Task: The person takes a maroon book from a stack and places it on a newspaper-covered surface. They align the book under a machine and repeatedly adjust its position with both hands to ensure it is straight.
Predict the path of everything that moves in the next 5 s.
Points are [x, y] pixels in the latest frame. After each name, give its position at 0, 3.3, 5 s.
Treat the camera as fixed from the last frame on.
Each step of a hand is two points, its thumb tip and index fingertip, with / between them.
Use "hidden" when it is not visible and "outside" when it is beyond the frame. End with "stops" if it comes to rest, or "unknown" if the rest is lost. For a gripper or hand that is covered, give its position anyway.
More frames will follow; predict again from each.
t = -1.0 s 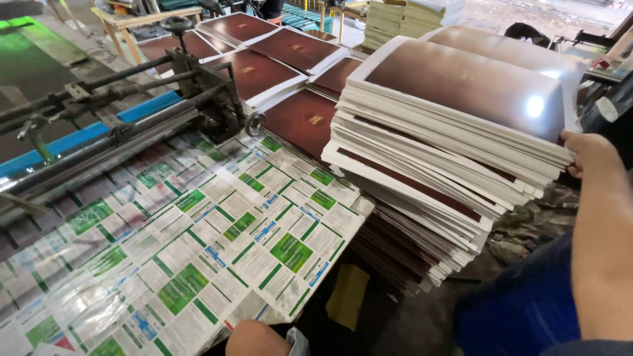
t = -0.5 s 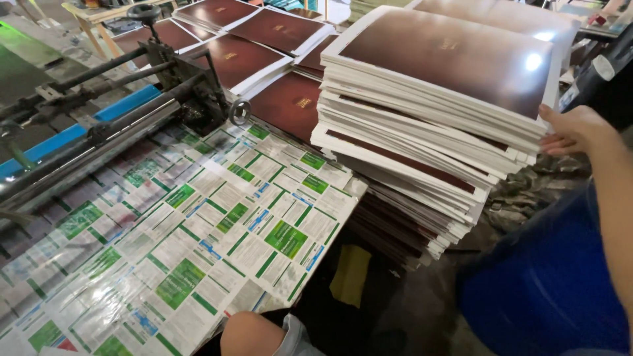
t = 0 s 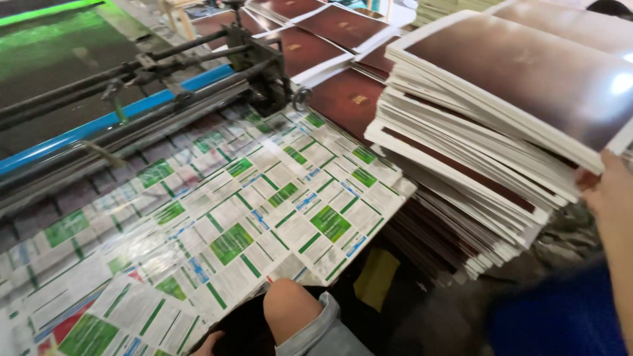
batch of maroon printed sheets: [521, 67] [209, 322] outside
left hand: outside/[227, 335] outside outside
right hand: [606, 149]/[593, 153] outside/[289, 341] unknown

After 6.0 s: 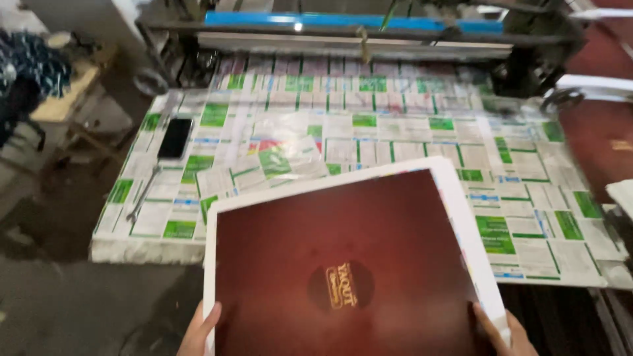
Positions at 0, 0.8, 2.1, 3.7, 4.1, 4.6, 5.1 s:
batch of maroon printed sheets: [344, 285] [347, 298] [347, 312] [371, 249] [353, 130] [351, 141] [349, 144]
left hand: [214, 303]/[218, 294] [220, 266]/[225, 255] [260, 222]/[246, 201] [205, 268]/[213, 253] [252, 137]/[258, 137] [272, 159]/[266, 157] [266, 156]/[253, 149]
right hand: [489, 323]/[487, 305] [478, 266]/[478, 266] [443, 227]/[447, 207] [567, 272]/[552, 282] [462, 144]/[462, 161] [436, 153]/[454, 154] [430, 153]/[455, 144]

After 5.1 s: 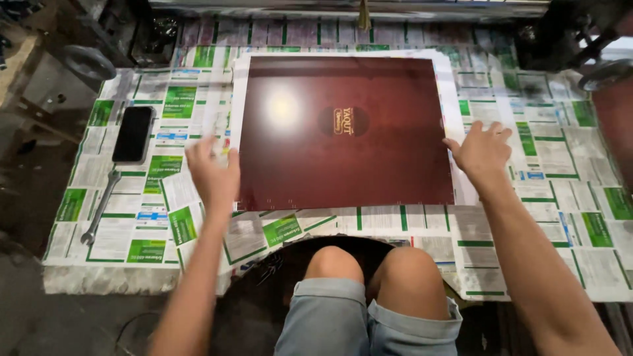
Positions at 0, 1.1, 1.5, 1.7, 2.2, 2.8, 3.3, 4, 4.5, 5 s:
batch of maroon printed sheets: [345, 129] [342, 130] [345, 136] [349, 135] [350, 139] [355, 148] stops
left hand: [239, 155]/[222, 148] [318, 218]/[332, 209] [310, 215]/[334, 207] [305, 212]/[332, 205] [309, 216]/[331, 207] [307, 214]/[330, 208] [311, 212]/[334, 203] [312, 213]/[326, 204] [302, 210]/[324, 199] [300, 211]/[318, 199]
right hand: [444, 141]/[477, 129] [323, 63]/[335, 48] [327, 71]/[336, 53] [325, 67]/[335, 51] [270, 72]/[281, 51] [274, 80]/[285, 58] [276, 83]/[283, 61] [274, 82]/[282, 61] [272, 86]/[281, 59] [274, 92]/[279, 62]

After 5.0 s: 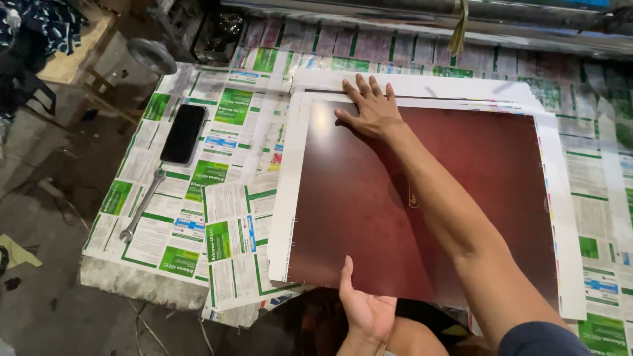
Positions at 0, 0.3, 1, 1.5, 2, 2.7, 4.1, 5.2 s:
batch of maroon printed sheets: [420, 196] [417, 190] [419, 198] [415, 197] [412, 199] [408, 198] [404, 186] [413, 174]
left hand: [346, 258]/[365, 245] [350, 256]/[376, 246] [294, 242]/[265, 227] [312, 271]/[273, 226] [285, 270]/[285, 239] [273, 264]/[281, 238] [283, 202]/[273, 210] [292, 179]/[281, 187]
right hand: [335, 114]/[344, 80] [342, 115]/[357, 75] [524, 234]/[565, 239] [512, 250]/[554, 242] [513, 307]/[546, 235] [523, 294]/[540, 263] [540, 231]/[548, 253] [548, 229]/[552, 256]

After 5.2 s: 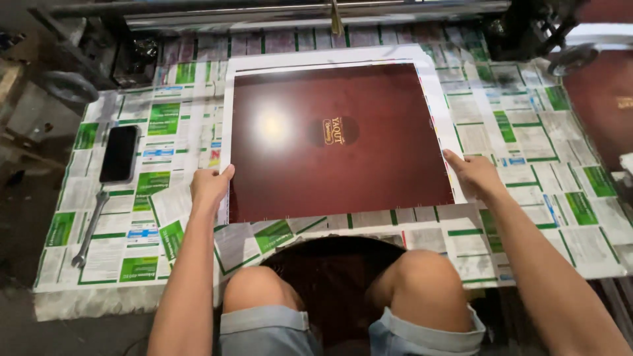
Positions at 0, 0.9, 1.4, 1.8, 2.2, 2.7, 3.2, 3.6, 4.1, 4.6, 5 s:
batch of maroon printed sheets: [334, 135] [328, 123] [321, 123] [323, 126] [326, 129] [328, 134] [328, 135] [331, 138] [332, 146] [336, 196] [337, 192]
maroon sheet with gold logo: hidden hidden hidden hidden hidden hidden hidden hidden [327, 153] [322, 121] [323, 112]
left hand: [232, 166]/[225, 177] [228, 172]/[202, 156] [226, 181]/[212, 165] [226, 180]/[215, 166] [224, 181]/[216, 167] [225, 186]/[213, 165] [227, 183]/[215, 163] [230, 181]/[219, 164] [214, 189]/[205, 176] [242, 212]/[217, 194] [247, 213]/[223, 193]
right hand: [446, 152]/[459, 174] [326, 72]/[335, 58] [288, 53]/[304, 36] [285, 58]/[303, 38] [288, 58]/[304, 36] [291, 65]/[307, 39] [299, 80]/[310, 49] [324, 216]/[310, 162] [337, 209]/[315, 190] [344, 179]/[329, 159] [333, 200]/[341, 165]

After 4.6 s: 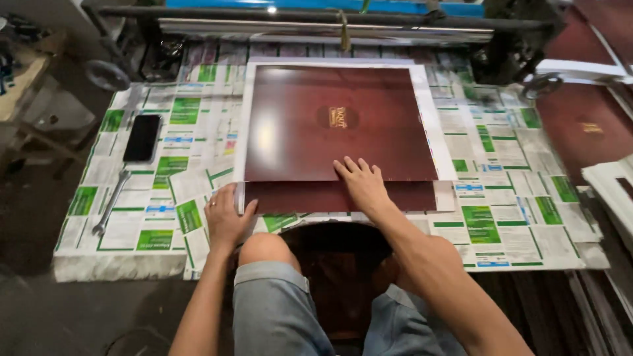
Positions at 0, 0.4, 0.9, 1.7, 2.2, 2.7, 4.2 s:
batch of maroon printed sheets: [341, 194] [342, 190] [344, 171] [341, 149] [344, 144] [342, 141] [340, 195]
maroon sheet with gold logo: [339, 120] [338, 114] [335, 85] [338, 54] stops
maroon sheet with gold logo: hidden hidden hidden [342, 144] [342, 144] [341, 141] [346, 129]
left hand: [255, 203]/[233, 184] [259, 204]/[239, 184] [260, 203]/[242, 184] [275, 212]/[255, 178] [277, 215]/[256, 179] [278, 210]/[256, 177] [271, 203]/[241, 174]
right hand: [349, 178]/[337, 159] [338, 197]/[346, 167] [338, 158]/[348, 132] [347, 211]/[343, 156] [361, 218]/[346, 166] [353, 215]/[348, 166] [375, 191]/[361, 173]

